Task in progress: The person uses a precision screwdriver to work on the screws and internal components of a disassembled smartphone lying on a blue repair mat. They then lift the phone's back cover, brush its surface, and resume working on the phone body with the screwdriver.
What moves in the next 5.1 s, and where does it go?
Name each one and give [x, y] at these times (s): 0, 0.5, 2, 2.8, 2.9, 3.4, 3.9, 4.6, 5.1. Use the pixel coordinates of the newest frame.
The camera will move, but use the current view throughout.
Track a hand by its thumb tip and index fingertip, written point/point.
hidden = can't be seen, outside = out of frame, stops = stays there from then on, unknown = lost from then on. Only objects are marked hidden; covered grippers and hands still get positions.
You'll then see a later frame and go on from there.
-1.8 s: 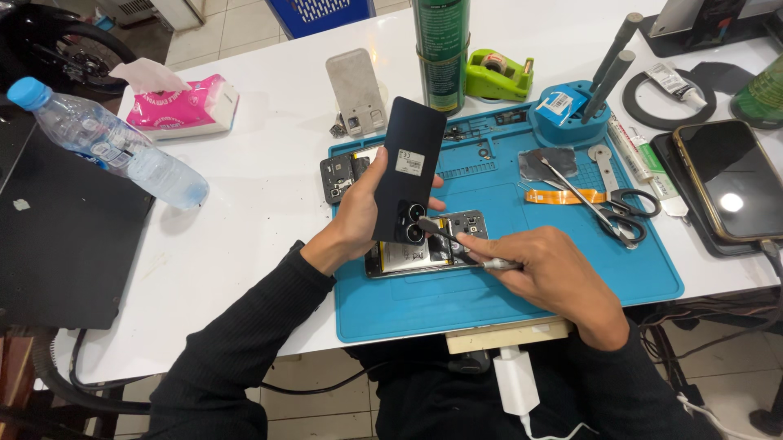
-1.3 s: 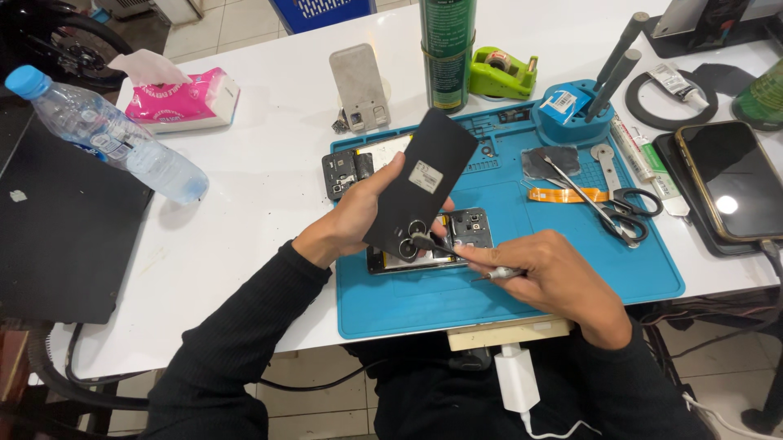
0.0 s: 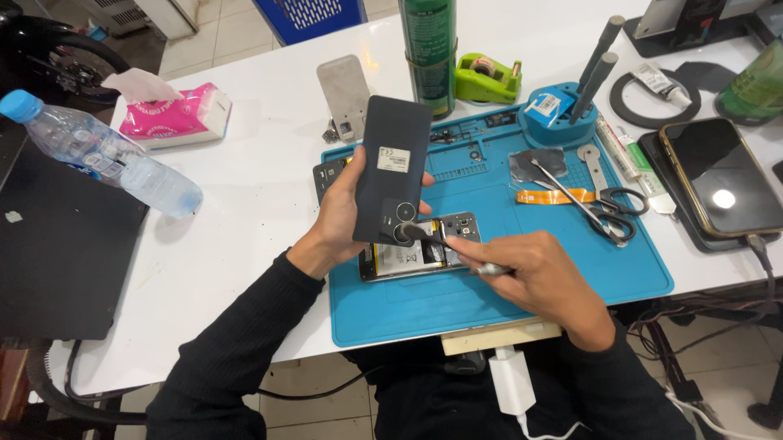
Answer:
black phone back cover: [391, 171] [374, 162] [395, 176] [394, 172] [403, 179] [402, 181] [390, 173] [375, 172] [390, 189]
black cleaning brush: [450, 247] [452, 240] [446, 246] [459, 238] [460, 226] [462, 236] [454, 251] [437, 267] [421, 261]
silver precision screwdriver: [491, 268] [484, 261] [481, 266] [499, 263] [496, 254] [503, 261] [497, 271] [476, 295] [465, 289]
left hand: [361, 146]/[423, 159] [337, 144]/[404, 147] [358, 156]/[418, 156] [358, 152]/[420, 156] [367, 157]/[427, 164] [367, 159]/[427, 166] [354, 152]/[417, 158] [392, 187]/[391, 207] [404, 201]/[398, 227]
right hand: [474, 274]/[447, 236] [476, 266]/[448, 228] [465, 270]/[441, 233] [482, 259]/[462, 223] [483, 257]/[460, 221] [484, 266]/[459, 231] [484, 272]/[455, 239] [453, 284]/[438, 255] [438, 292]/[407, 257]

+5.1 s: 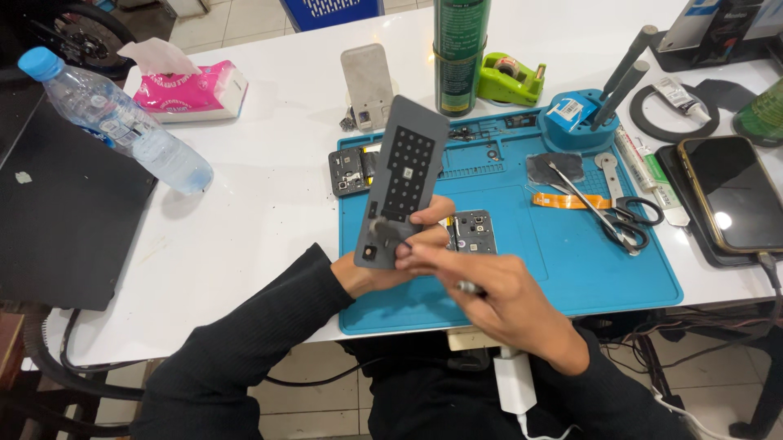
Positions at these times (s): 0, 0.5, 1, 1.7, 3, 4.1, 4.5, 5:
black phone back cover: [403, 182] [403, 185] [413, 192] [399, 148] [430, 163] [441, 160] [441, 154] [411, 142]
black cleaning brush: [428, 257] [423, 269] [427, 254] [510, 207] [489, 257] [501, 270] [509, 262] [489, 236]
silver precision screwdriver: [470, 287] [471, 295] [470, 284] [538, 242] [542, 280] [556, 277] [555, 266] [535, 267]
left hand: [415, 196]/[407, 221] [412, 197]/[407, 226] [417, 204]/[410, 236] [392, 149]/[408, 142] [411, 165]/[434, 162] [424, 160]/[441, 162] [422, 157]/[426, 149] [400, 141]/[417, 133]
right hand: [442, 289]/[414, 252] [445, 298]/[415, 261] [458, 288]/[420, 250] [511, 233]/[507, 188] [501, 270]/[481, 241] [516, 275]/[491, 260] [523, 259]/[500, 246] [503, 254]/[494, 223]

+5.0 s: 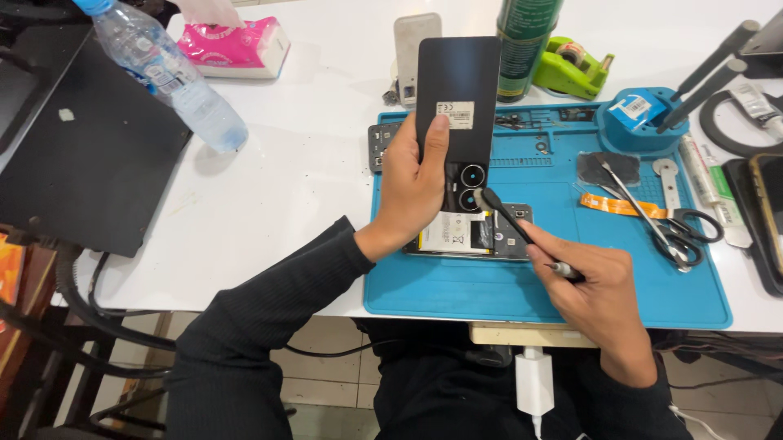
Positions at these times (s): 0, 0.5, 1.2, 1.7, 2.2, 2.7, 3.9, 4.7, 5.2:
black phone back cover: [455, 123] [453, 117] [506, 89] [555, 152] [540, 166] stops
black cleaning brush: [521, 232] [515, 239] [615, 204] [622, 205] [589, 210] [573, 224] [565, 222] stops
silver precision screwdriver: [564, 270] [559, 279] [637, 259] [638, 265] [600, 231] [610, 225] [477, 282] [601, 245] [642, 266]
opened smartphone with exposed battery: [469, 231] [469, 231] [469, 231] [469, 231] [469, 231] [470, 254] [470, 261] [491, 252] [479, 255]
left hand: [443, 122]/[460, 115] [444, 124]/[456, 110] [472, 78]/[472, 90] [566, 125]/[548, 130] [480, 256]/[464, 192] [477, 291]/[462, 220] [464, 189]/[428, 201] [476, 284]/[473, 210] [475, 298]/[474, 211]
right hand: [531, 252]/[528, 219] [520, 262]/[515, 230] [610, 223]/[629, 193] [608, 225]/[628, 198] [585, 228]/[596, 215] [591, 227]/[604, 202] [448, 321]/[492, 275] [556, 274]/[603, 258] [617, 259]/[648, 251]

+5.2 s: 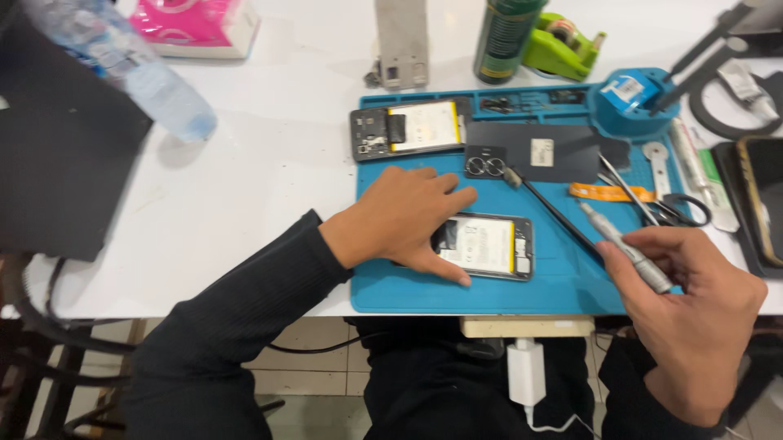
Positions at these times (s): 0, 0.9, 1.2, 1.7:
silver precision screwdriver: [629, 251] [573, 207] [566, 204] [553, 191]
left hand: [464, 287]/[461, 198] [472, 288]/[504, 248] [473, 287]/[504, 248] [484, 280]/[509, 211]
right hand: [605, 244]/[635, 234] [550, 215]/[604, 186] [543, 212]/[590, 184] [536, 207]/[565, 171]

